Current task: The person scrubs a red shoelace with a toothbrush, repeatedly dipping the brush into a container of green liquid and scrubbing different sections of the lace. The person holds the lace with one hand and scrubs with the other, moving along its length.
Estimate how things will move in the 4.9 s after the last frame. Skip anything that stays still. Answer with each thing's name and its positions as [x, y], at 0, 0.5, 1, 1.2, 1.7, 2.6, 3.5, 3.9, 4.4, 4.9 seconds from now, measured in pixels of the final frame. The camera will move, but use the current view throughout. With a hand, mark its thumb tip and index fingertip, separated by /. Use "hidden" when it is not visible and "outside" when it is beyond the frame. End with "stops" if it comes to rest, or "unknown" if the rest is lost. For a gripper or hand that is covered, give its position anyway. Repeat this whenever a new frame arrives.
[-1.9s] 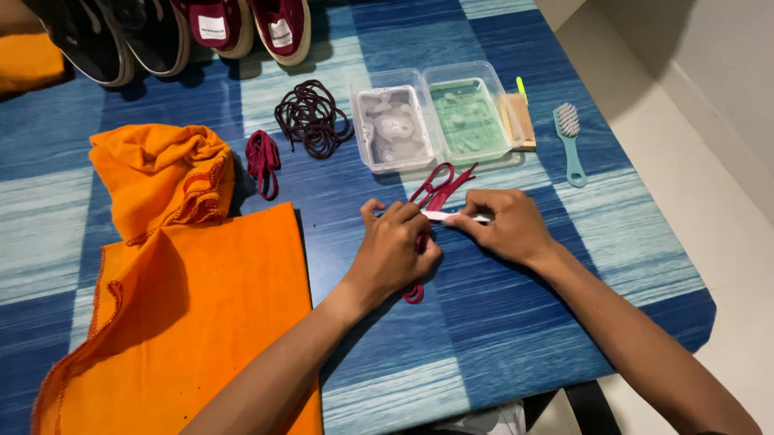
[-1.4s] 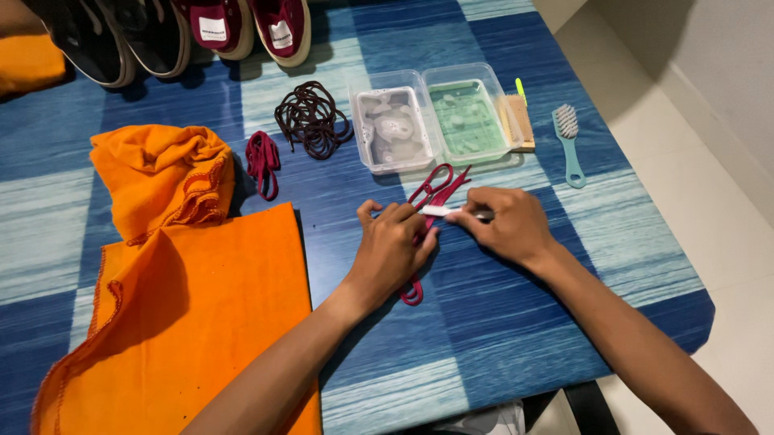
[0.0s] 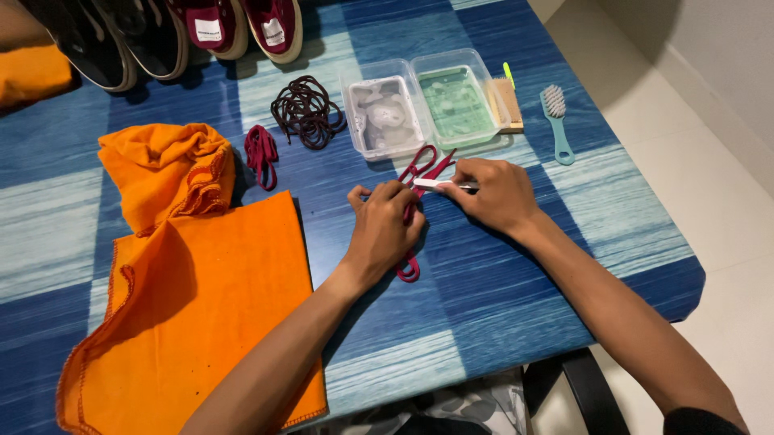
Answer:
white toothbrush: [445, 184] [455, 173] [457, 174] [457, 172] [452, 178] [477, 118] [471, 140] [443, 191] [445, 200] [444, 200]
left hand: [416, 211]/[417, 207] [415, 213]/[416, 208] [417, 211]/[415, 207] [418, 209]/[414, 206] [418, 209]/[415, 208] [426, 215]/[428, 203] [423, 215]/[423, 207] [418, 215]/[415, 215] [420, 216]/[414, 221] [420, 218]/[412, 222]
right hand: [439, 188]/[459, 184] [450, 177]/[470, 175] [450, 177]/[471, 176] [453, 175]/[470, 175] [450, 184]/[466, 181] [500, 122]/[483, 118] [486, 155]/[484, 149] [442, 192]/[460, 190] [440, 201]/[460, 196] [441, 201]/[460, 200]

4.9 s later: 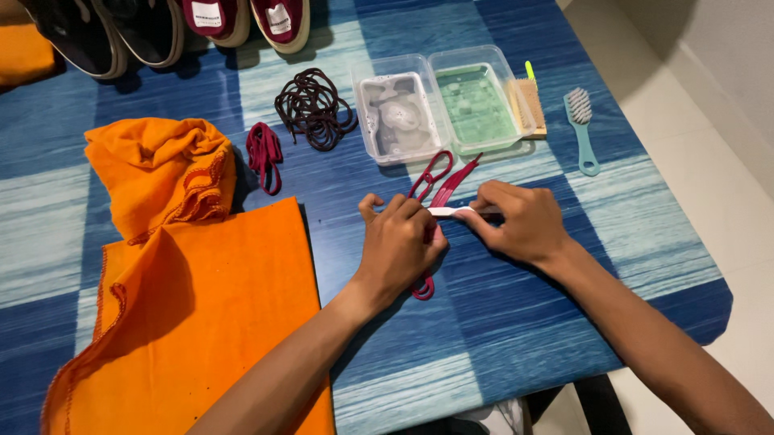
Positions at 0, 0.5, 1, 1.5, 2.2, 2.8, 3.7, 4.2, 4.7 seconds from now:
white toothbrush: [462, 211] [467, 197] [468, 191] [468, 193] [478, 191] [479, 200] [484, 189] [481, 198] [487, 187]
right hand: [458, 212]/[480, 212] [465, 200]/[486, 199] [466, 193]/[486, 193] [466, 198]/[484, 198] [475, 194]/[493, 191] [476, 206]/[489, 197] [482, 194]/[494, 186] [475, 205]/[487, 195] [482, 189]/[495, 186]

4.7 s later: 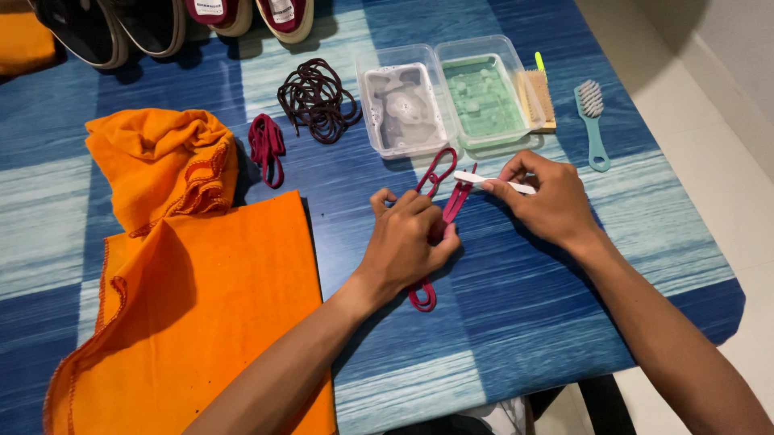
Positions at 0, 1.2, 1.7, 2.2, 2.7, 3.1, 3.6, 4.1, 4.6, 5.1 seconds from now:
white toothbrush: [493, 182] [488, 198] [493, 184] [492, 180] [496, 182] [489, 199] [503, 184] [487, 199] [504, 179] [483, 205]
left hand: [451, 228]/[435, 236] [455, 225]/[448, 230] stops
right hand: [488, 185]/[501, 181] [486, 204]/[503, 197] [490, 190]/[509, 186] [491, 186]/[511, 183] [494, 186]/[512, 184] [483, 206]/[497, 198] [500, 188]/[515, 184] [485, 206]/[501, 196] [500, 186]/[520, 180] [478, 212]/[493, 203]

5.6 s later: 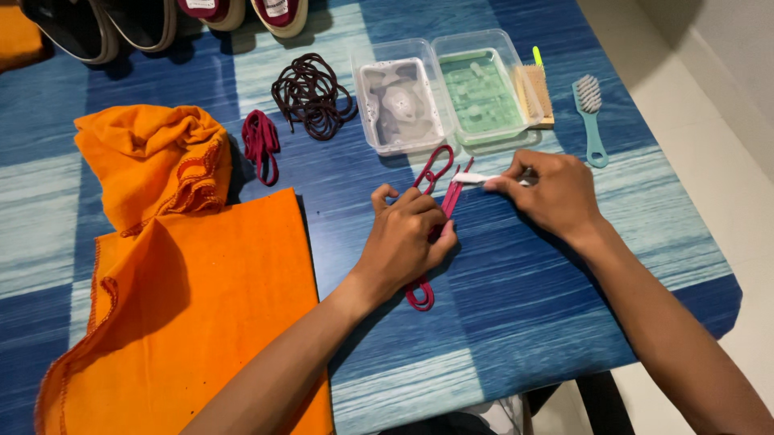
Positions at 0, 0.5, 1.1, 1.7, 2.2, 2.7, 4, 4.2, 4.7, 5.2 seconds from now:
white toothbrush: [491, 180] [493, 179] [481, 197] [500, 175] [486, 189] [478, 203] [478, 202] [497, 177] stops
left hand: [452, 222]/[444, 227] [452, 222]/[444, 228] [453, 222]/[444, 228] [452, 222]/[443, 228] [453, 222]/[443, 230] [452, 223]/[443, 229] [451, 225]/[442, 228] [452, 227]/[442, 228] [431, 239]/[421, 229] [426, 254]/[422, 237]
right hand: [491, 187]/[510, 183] [489, 185]/[510, 181] [476, 203]/[497, 195] [495, 180]/[517, 178] [481, 196]/[501, 190] [472, 212]/[491, 201] [470, 208]/[490, 201] [494, 183]/[518, 181] [497, 184]/[519, 183] [492, 189]/[515, 185]

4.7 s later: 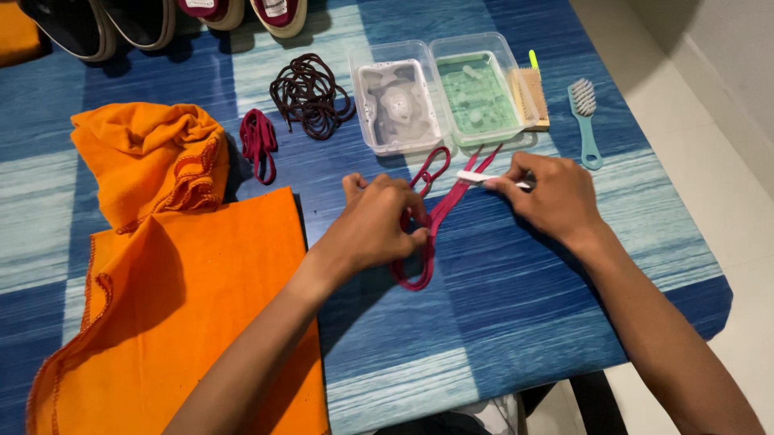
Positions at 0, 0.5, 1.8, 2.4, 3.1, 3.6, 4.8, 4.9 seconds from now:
white toothbrush: [493, 180] [491, 184] [490, 187] [477, 188] [496, 164] [500, 167] [445, 206] [451, 214]
red shoelace: [434, 220] [438, 221] [441, 225] [443, 218] [455, 231] [452, 230] [443, 222] [441, 224]
left hand: [427, 239]/[417, 229] [422, 254]/[418, 237] [403, 246]/[405, 246] [430, 268]/[429, 258] [419, 312]/[420, 293] [424, 305]/[427, 277] [390, 268]/[393, 257] [387, 270]/[388, 262]
right hand: [492, 185]/[515, 185] [488, 190]/[511, 186] [484, 188]/[482, 178] [475, 193]/[473, 183] [496, 169]/[498, 168] [499, 169]/[499, 165] [451, 246]/[440, 204] [454, 235]/[447, 214]

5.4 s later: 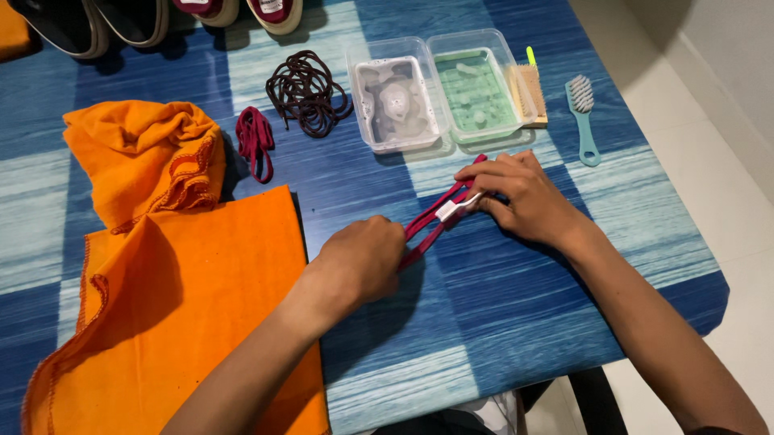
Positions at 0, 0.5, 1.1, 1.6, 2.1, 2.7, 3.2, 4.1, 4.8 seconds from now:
white toothbrush: [466, 203] [497, 177] [478, 196] [476, 210] [492, 202] [473, 210] [483, 202] [470, 211] [465, 222]
red shoelace: [433, 220] [449, 199] [454, 190] stops
left hand: [379, 275]/[382, 268] [412, 246]/[424, 242] [429, 229]/[430, 231] [439, 254]/[428, 249] stops
right hand: [467, 204]/[471, 205] [490, 169]/[485, 160] [486, 200]/[493, 196] [480, 214]/[493, 209] [498, 209]/[512, 202] [475, 214]/[485, 209] [484, 209]/[499, 203] [471, 220]/[488, 210] [466, 230]/[484, 221]

